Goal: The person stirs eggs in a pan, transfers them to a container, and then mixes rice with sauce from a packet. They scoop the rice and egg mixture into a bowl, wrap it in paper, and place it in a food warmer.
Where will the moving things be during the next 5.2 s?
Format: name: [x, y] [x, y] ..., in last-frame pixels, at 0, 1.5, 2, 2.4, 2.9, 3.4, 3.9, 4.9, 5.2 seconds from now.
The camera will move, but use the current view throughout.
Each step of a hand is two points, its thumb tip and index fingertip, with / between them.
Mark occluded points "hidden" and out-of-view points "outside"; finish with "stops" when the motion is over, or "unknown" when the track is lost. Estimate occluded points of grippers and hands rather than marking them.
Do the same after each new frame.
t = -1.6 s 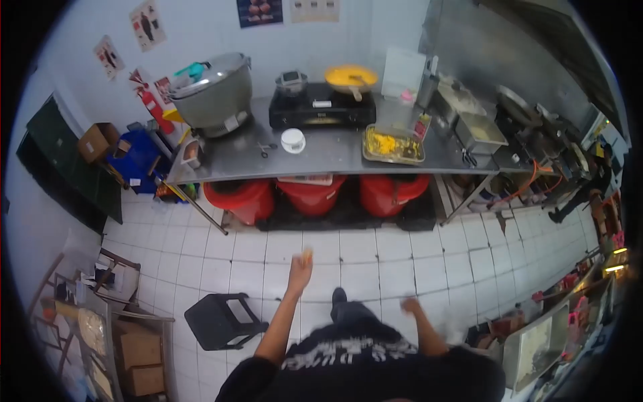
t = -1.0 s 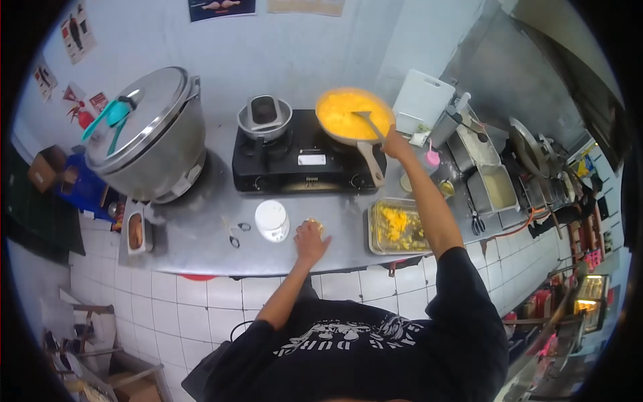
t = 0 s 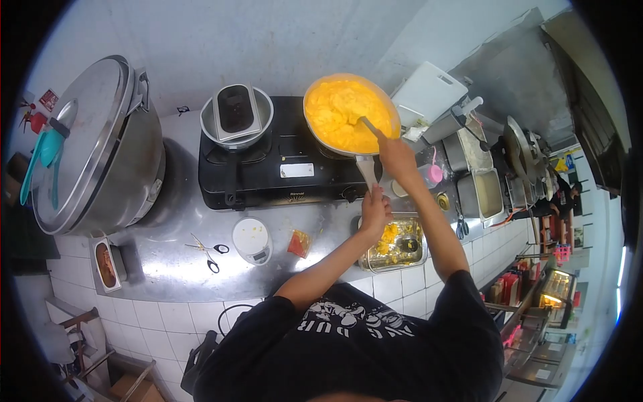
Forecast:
grey slotted spatula: [371, 127] [405, 100] [362, 85] [388, 115] [389, 145] [383, 104] [383, 85] [392, 137] [393, 109]
right hand: [385, 147]/[380, 129] [427, 115]/[427, 113] [386, 92]/[376, 86] [426, 127]/[406, 115] [413, 176]/[404, 158] [400, 119]/[395, 111] [396, 88]/[392, 87] [407, 159]/[400, 146] [412, 115]/[409, 111]

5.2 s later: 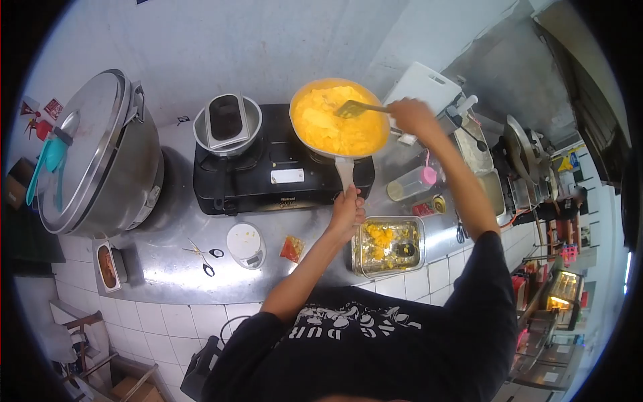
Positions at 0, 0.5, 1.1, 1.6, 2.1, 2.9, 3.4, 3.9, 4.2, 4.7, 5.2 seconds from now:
grey slotted spatula: [364, 108] [377, 103] [380, 137] [360, 139] [369, 113] [349, 121] [361, 83] [340, 116] [377, 130] [378, 147] [396, 135]
left hand: [353, 185]/[359, 192] [352, 186]/[358, 193] [352, 185]/[358, 192] [355, 184]/[361, 191] [355, 184]/[361, 191] [354, 184]/[361, 191] [353, 185]/[359, 191] [352, 184]/[358, 191] [348, 185]/[356, 192] [346, 205]/[351, 206] [344, 201]/[342, 206]
right hand: [397, 115]/[395, 111] [398, 103]/[396, 103] [400, 133]/[400, 137] [376, 140]/[378, 139] [389, 116]/[396, 129] [369, 138]/[369, 134] [380, 81]/[384, 88] [366, 114]/[367, 114] [410, 139]/[408, 133] [407, 160]/[405, 153] [426, 152]/[424, 141]

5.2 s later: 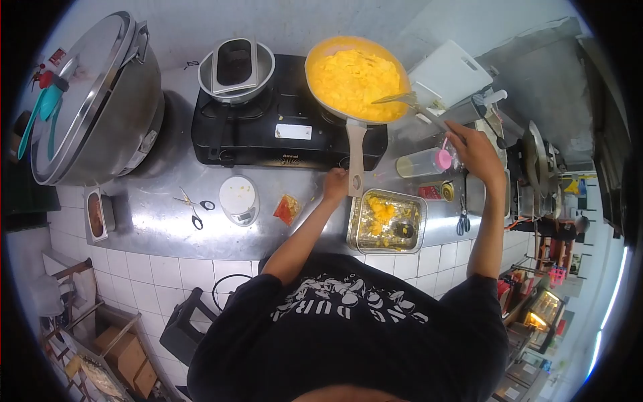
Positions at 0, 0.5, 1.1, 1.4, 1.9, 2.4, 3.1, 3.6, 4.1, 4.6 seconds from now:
grey slotted spatula: [421, 109] [373, 111] [416, 92] [398, 103] [403, 77] [404, 74] [406, 66] [363, 73] [405, 107] [379, 68]
left hand: [350, 168]/[346, 173] [359, 152]/[367, 155] stops
right hand: [450, 135]/[450, 123] [389, 134]/[391, 129] [449, 106]/[447, 102] [418, 123]/[422, 124] [427, 93]/[428, 93] [428, 85]/[425, 81] [421, 63]/[427, 62] [395, 85]/[386, 77] [445, 121]/[432, 109] [401, 87]/[400, 78]

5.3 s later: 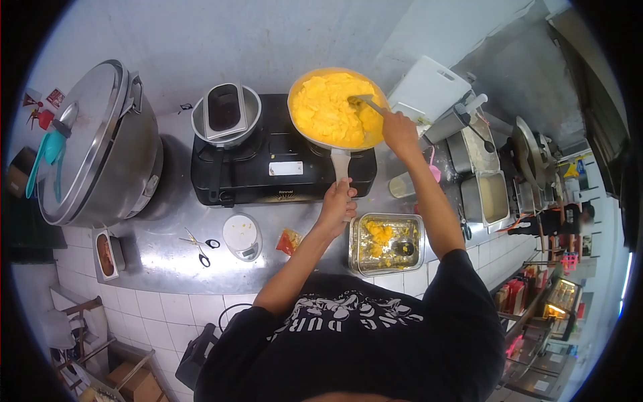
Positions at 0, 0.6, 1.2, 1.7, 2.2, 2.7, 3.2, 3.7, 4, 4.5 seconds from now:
grey slotted spatula: [371, 105] [354, 139] [382, 92] [365, 128] [344, 115] [381, 118] [380, 136] [369, 147] [367, 150] [356, 168]
left hand: [346, 178]/[351, 181] [346, 178]/[352, 180] [346, 178]/[352, 180] [344, 177]/[351, 181] [344, 178]/[351, 181] [344, 186]/[348, 190] [346, 201]/[352, 202] [346, 202]/[351, 203] [350, 201]/[354, 201] [342, 193]/[359, 195]
right hand: [388, 121]/[388, 116] [375, 159]/[372, 146] [407, 89]/[407, 87] [383, 128]/[384, 125] [362, 119]/[366, 130] [397, 141]/[399, 145] [383, 172]/[377, 183] [374, 177]/[367, 189] [374, 175]/[365, 188] [361, 194]/[370, 194]

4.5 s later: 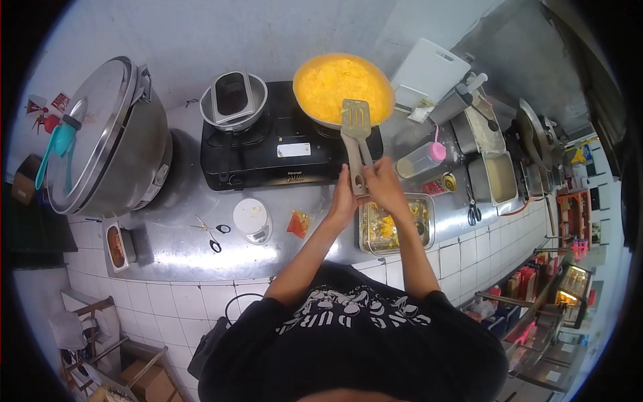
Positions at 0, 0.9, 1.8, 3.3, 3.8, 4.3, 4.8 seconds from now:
frying pan of scrambled eggs: [343, 91] [347, 93] [353, 100] stops
orange sauce packet: [298, 224] [298, 224] [298, 224] [298, 224] [298, 224] [294, 224] [428, 358]
black-handled scissors: [212, 232] [212, 232] [212, 232] [227, 247] [293, 268] [357, 310] [404, 387]
left hand: [349, 166]/[366, 169] [356, 164]/[371, 163] [356, 175]/[372, 178] [231, 254]/[222, 253] [290, 279]/[287, 266] [300, 229]/[292, 222] [429, 362]/[430, 358]
right hand: [367, 166]/[377, 167] [361, 163]/[371, 164] [362, 153]/[373, 158] [243, 256]/[243, 252] [294, 277]/[292, 269] [356, 315]/[357, 309] [394, 391]/[399, 388]

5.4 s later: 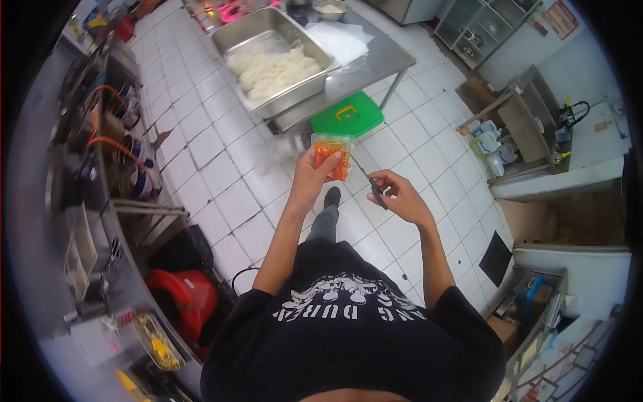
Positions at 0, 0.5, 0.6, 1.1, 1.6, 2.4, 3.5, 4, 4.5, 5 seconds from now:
orange sauce packet: [332, 158] [410, 51] [416, 45] [399, 13] [375, 1] outside outside outside [359, 14] [384, 57]
black-handled scissors: [371, 183] [432, 66] [437, 56] [413, 17] outside outside outside outside [300, 15] [294, 16]
left hand: [339, 154]/[339, 148] [416, 50]/[414, 52] [421, 45]/[419, 47] [404, 13]/[399, 14] outside/[374, 2] outside outside outside [358, 15]/[356, 18] [385, 57]/[384, 63]
right hand: [369, 198]/[371, 180] [431, 74]/[429, 72] [435, 64]/[433, 63] [415, 23]/[413, 24] [391, 2]/[387, 4] outside outside outside [311, 11]/[308, 12] [323, 1]/[315, 1]

